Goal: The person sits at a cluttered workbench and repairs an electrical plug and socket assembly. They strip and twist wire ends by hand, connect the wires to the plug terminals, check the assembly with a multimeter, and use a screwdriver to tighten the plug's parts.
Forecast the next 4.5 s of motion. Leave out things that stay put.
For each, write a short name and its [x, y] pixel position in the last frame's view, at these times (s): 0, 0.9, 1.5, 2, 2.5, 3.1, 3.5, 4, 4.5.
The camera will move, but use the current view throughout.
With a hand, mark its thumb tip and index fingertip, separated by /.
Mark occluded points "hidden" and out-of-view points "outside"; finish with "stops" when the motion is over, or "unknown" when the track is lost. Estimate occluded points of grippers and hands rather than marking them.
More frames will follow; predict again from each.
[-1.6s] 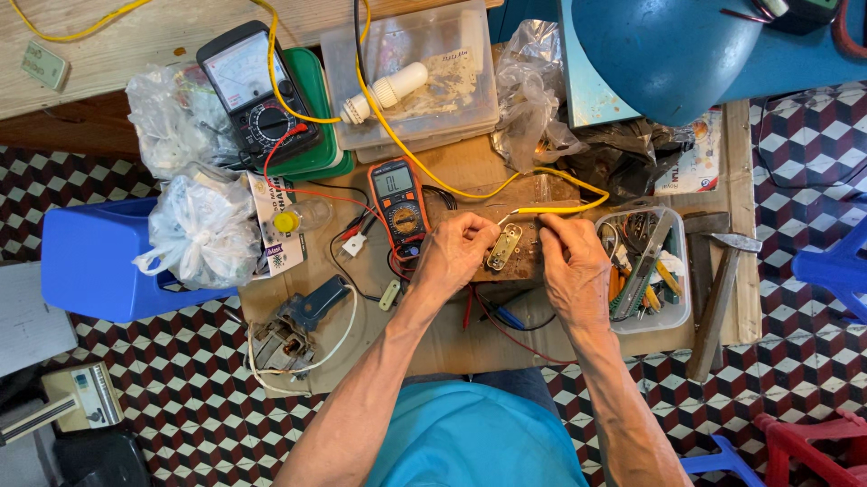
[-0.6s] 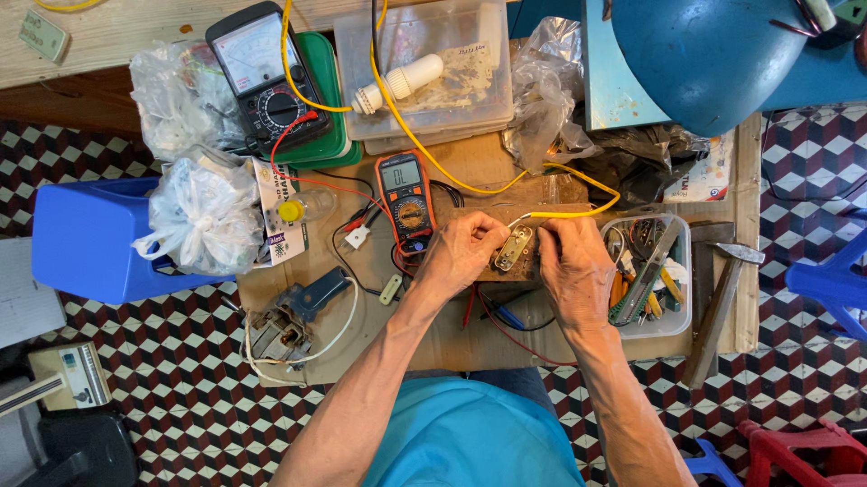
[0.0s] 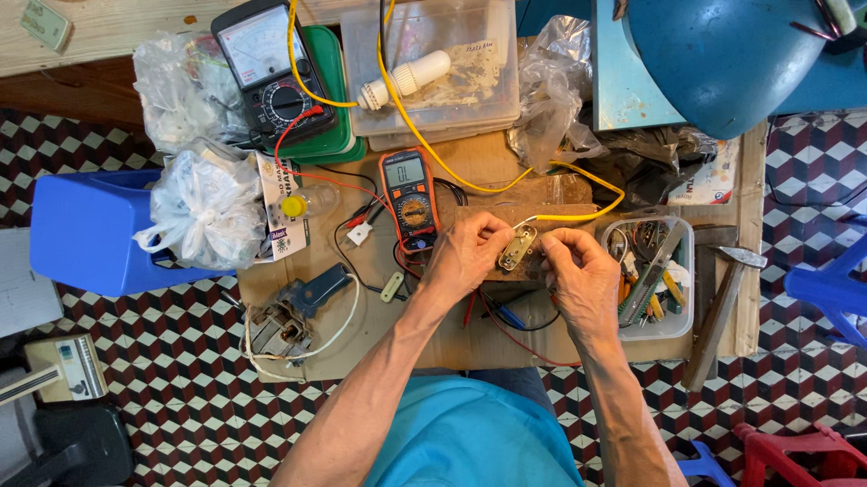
right hand: [548, 240]/[542, 241] [532, 237]/[528, 237] [533, 236]/[531, 240] [535, 237]/[534, 238] [543, 243]/[535, 245] [539, 255]/[532, 255] [541, 253]/[534, 253] [539, 243]/[534, 246] [529, 242]/[534, 234]

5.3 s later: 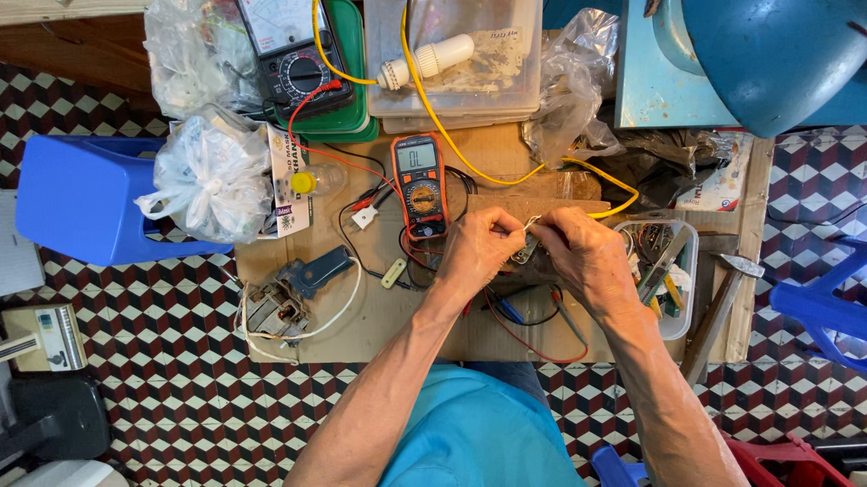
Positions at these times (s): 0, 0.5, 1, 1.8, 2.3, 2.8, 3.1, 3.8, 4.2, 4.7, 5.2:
right hand: [539, 230]/[546, 223] [543, 258]/[543, 238] [533, 258]/[535, 232] [544, 255]/[544, 231] [592, 261]/[595, 253] [565, 254]/[568, 242] [566, 248]/[570, 242] [559, 250]/[562, 238] [553, 245]/[559, 238] [548, 232]/[549, 232] [547, 231]/[549, 235]

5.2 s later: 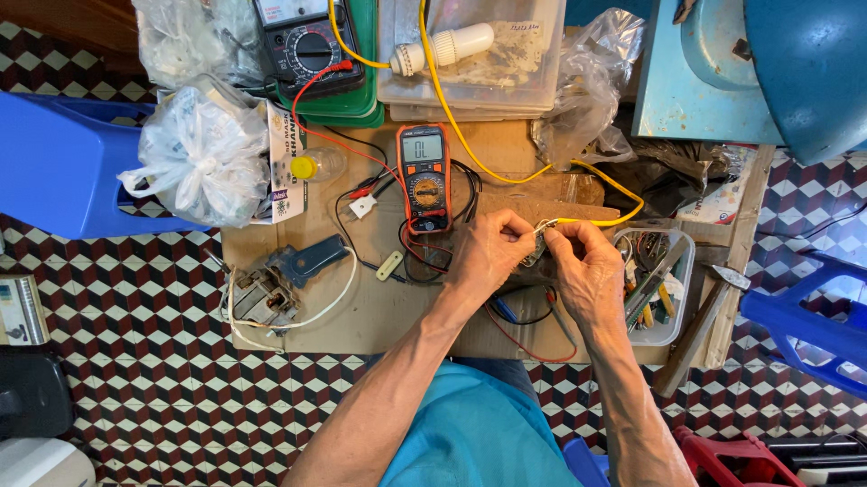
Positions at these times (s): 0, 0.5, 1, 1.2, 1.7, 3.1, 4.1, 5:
small beige plug body with brass terminals: [534, 248] [539, 249] [541, 248] [544, 248] [543, 247] [543, 248] [546, 243] [547, 260]
yellow electrical cable: [591, 222] [609, 220] [615, 219] [613, 219] [610, 219] [603, 221] [597, 229] [598, 241]
left hand: [532, 234]/[526, 233] [535, 232]/[529, 232] [541, 228]/[535, 225] [541, 227]/[535, 226] [543, 228]/[536, 227] [534, 267]/[539, 234] [534, 270]/[542, 243] [537, 278]/[546, 254]
right hand: [551, 233]/[551, 237] [549, 232]/[560, 231] [557, 227]/[567, 233] [554, 226]/[561, 231] [559, 224]/[563, 231] [558, 229]/[556, 234] [567, 236]/[552, 237] [685, 343]/[670, 338]

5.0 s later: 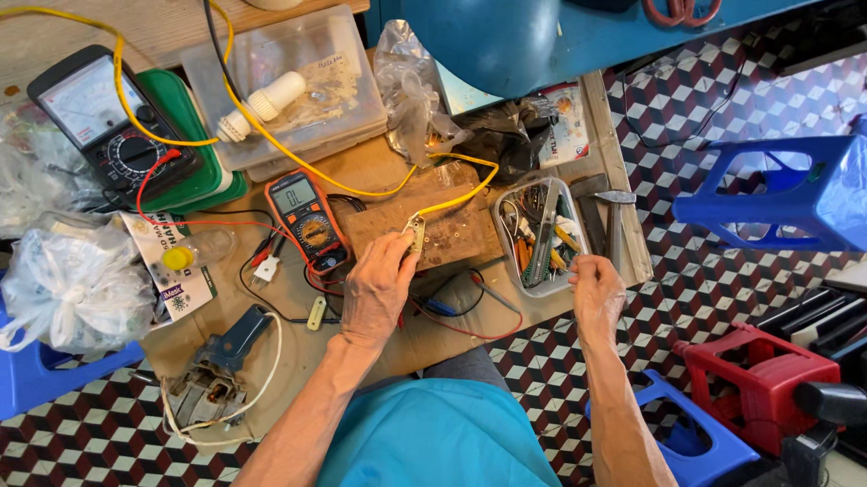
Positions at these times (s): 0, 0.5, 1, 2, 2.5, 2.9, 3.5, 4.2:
blue-handled screwdriver: [439, 307] [439, 307] [433, 304] [472, 213] [457, 215] [457, 215] [450, 213] [420, 228]
right hand: [584, 261]/[575, 262] [502, 312]/[501, 317] [438, 309]/[444, 295] [469, 215]/[478, 206] [458, 213]/[466, 208] [454, 214]/[465, 211] [445, 214]/[458, 208] [424, 239]/[420, 222]

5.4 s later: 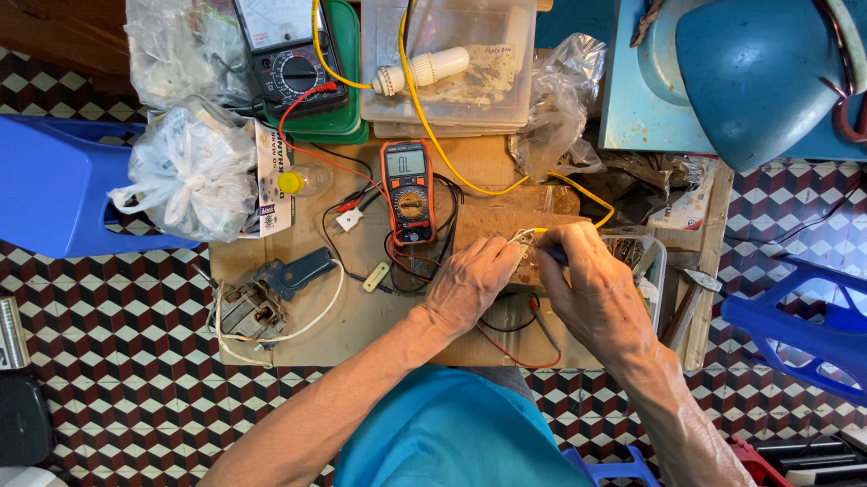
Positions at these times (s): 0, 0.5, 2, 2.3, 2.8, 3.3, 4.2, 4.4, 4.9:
left hand: [510, 266]/[511, 255] [511, 266]/[508, 256] [515, 267]/[520, 237] stops

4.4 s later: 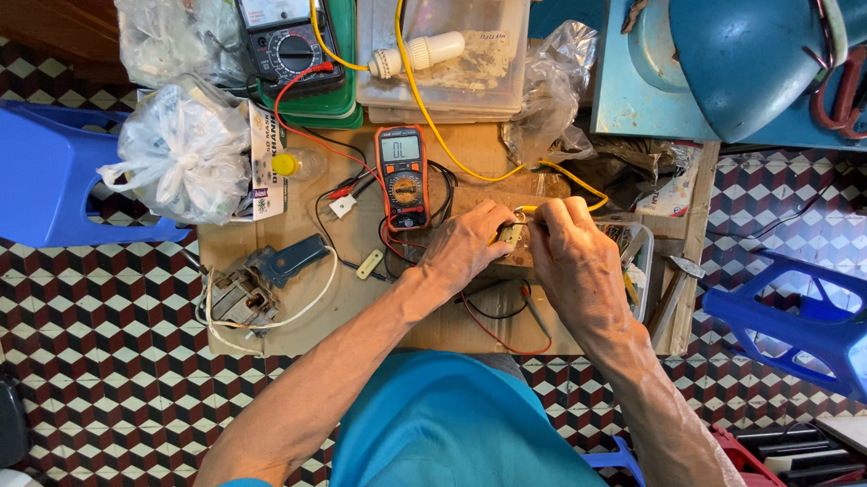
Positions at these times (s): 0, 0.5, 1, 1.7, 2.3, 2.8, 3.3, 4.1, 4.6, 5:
yellow electrical cable: [530, 208] [535, 209] [537, 209] [535, 209] [529, 209] [530, 210] [535, 207] [533, 205] [550, 200] [536, 205]
blue-handled screwdriver: [539, 226] [550, 228] [561, 228] [557, 227] [537, 222] hidden hidden [534, 218] [527, 218] [527, 220]
right hand: [530, 229]/[542, 223] [538, 232]/[546, 225] [548, 230]/[556, 214] [543, 232]/[551, 213] [529, 229]/[544, 218] [530, 225]/[555, 218] [531, 223]/[562, 219] [526, 220]/[539, 206] [528, 217]/[549, 200] [526, 217]/[542, 201]

